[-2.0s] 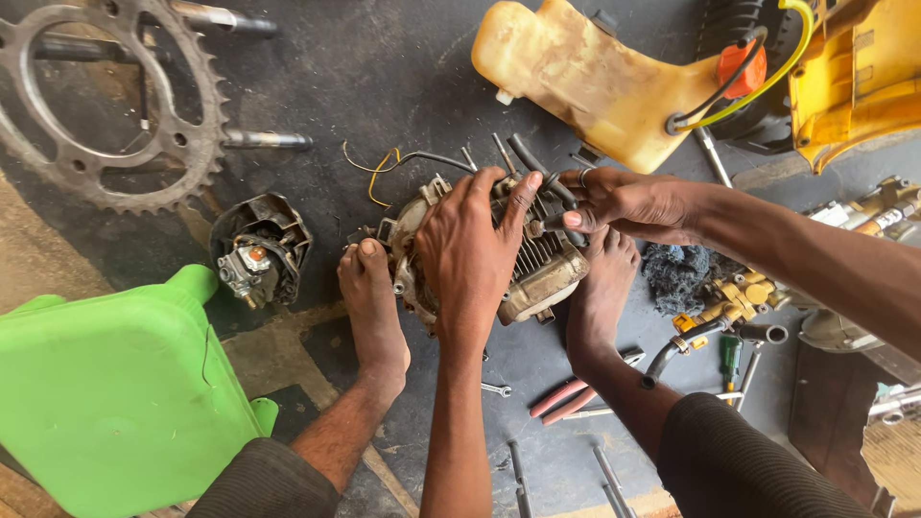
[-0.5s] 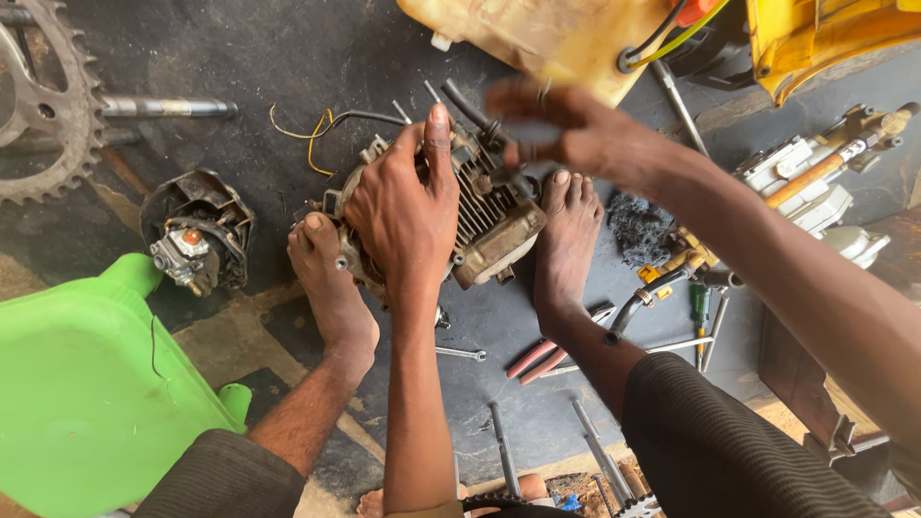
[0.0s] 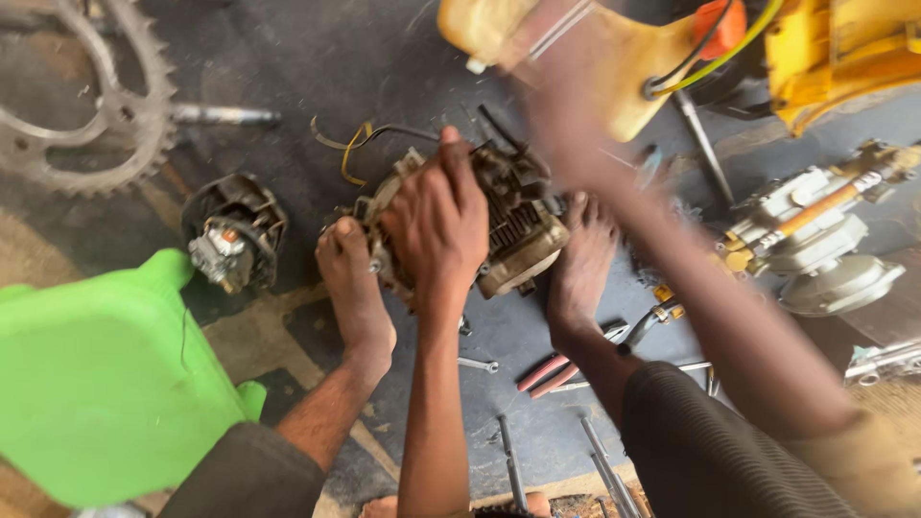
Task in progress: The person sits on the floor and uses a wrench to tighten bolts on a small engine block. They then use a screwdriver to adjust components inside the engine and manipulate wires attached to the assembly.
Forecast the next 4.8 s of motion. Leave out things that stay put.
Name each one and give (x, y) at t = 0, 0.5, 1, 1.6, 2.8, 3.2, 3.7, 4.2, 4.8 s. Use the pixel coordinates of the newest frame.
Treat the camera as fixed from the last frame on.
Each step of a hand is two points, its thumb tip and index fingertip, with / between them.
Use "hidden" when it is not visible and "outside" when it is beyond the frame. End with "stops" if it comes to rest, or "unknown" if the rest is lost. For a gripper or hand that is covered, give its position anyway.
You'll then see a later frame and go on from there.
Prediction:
small metal engine block: (482, 219) (477, 222) (479, 223) (480, 224) (473, 218) (475, 217) (494, 202) (478, 205) (467, 205)
left hand: (457, 142)/(460, 148) (453, 136)/(465, 171) (451, 135)/(453, 178) (473, 133)/(469, 155) (474, 146)/(457, 146) (446, 163)/(439, 146) (406, 223)/(395, 188) (392, 231)/(392, 229) (378, 241)/(393, 229)

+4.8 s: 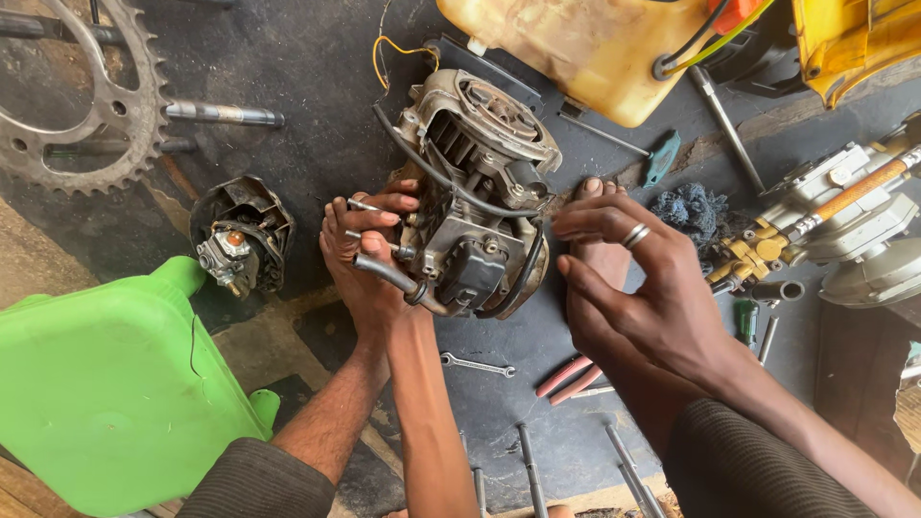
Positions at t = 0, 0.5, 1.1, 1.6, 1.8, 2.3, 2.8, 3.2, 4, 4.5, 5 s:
small metal engine block: (472, 194) (473, 196) (473, 196) (470, 196) (464, 210) (476, 182) (484, 163) (485, 166) (479, 162) (489, 150) (481, 147)
teal T-handle screwdriver: (639, 151) (639, 151) (639, 151) (647, 158) (685, 168) (633, 249) (552, 374) (546, 347) (504, 323) (492, 340) (492, 339)
left hand: (379, 234)/(397, 224) (386, 221)/(402, 198) (367, 232)/(384, 199) (383, 228)/(368, 195) (367, 232)/(346, 188) (494, 257)/(545, 174) (469, 257)/(540, 151) (478, 262)/(542, 156) (518, 266)/(528, 154) (483, 225)/(542, 143) (492, 206)/(533, 144)
right hand: (561, 270)/(557, 232) (646, 417)/(608, 375) (652, 211)/(614, 177) (662, 186)/(642, 146) (692, 186)/(690, 151) (824, 324)/(762, 275) (586, 388)/(555, 352) (578, 353)/(528, 311) (501, 318)/(512, 297) (518, 342)/(498, 348) (518, 355)/(483, 333)

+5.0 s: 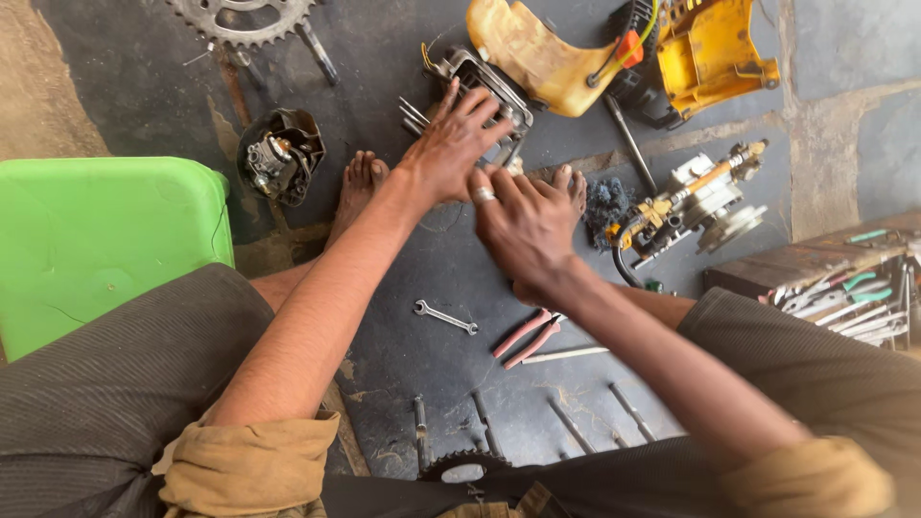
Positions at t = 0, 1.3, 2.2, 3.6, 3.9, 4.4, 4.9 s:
small metal engine block: (478, 118) (475, 118) (477, 122) (462, 131) (462, 131) (452, 142) (445, 181)
teal T-handle screwdriver: (492, 173) (493, 174) (523, 179) (551, 178) (564, 173) (558, 137) (529, 145)
left hand: (478, 165)/(513, 118) (477, 180)/(514, 118) (497, 151)/(514, 116) (497, 206)/(499, 102) (504, 203)/(497, 101) (524, 189)/(472, 107) (531, 194)/(447, 135)
right hand: (502, 214)/(483, 180) (506, 203)/(495, 193) (510, 165)/(533, 173) (539, 181)/(558, 146) (571, 140)/(589, 123) (553, 124)/(572, 104) (558, 98)/(573, 83)

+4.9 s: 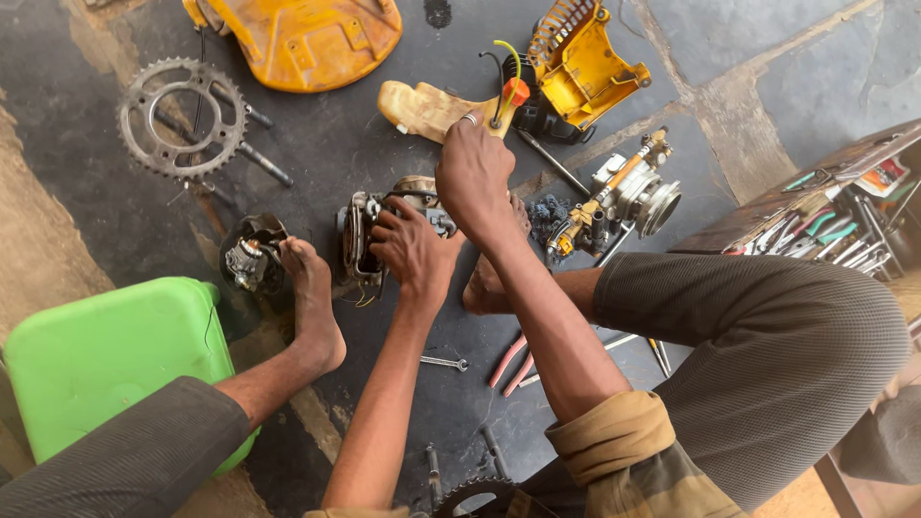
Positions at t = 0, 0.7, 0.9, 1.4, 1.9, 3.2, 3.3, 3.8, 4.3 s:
small metal engine block: (396, 237) (399, 220) (402, 219) (397, 221) (397, 221) (403, 212) (404, 212) (402, 220) (399, 222)
teal T-handle screwdriver: (449, 187) (443, 178) (444, 177) (443, 179) (442, 179) (442, 178) (442, 171) (442, 172) (542, 199)
left hand: (472, 228)/(386, 199) (468, 219)/(402, 161) (468, 220)/(405, 161) (464, 219)/(404, 160) (454, 226)/(405, 163) (440, 254)/(404, 182) (440, 251)/(402, 180) (429, 252)/(401, 193) (419, 236)/(409, 181)
right hand: (459, 145)/(468, 129) (472, 128)/(492, 101) (471, 132)/(473, 107) (472, 136)/(470, 87) (458, 141)/(448, 129) (463, 195)/(455, 176) (462, 188)/(449, 169) (467, 176)/(431, 151) (575, 232)/(547, 174)

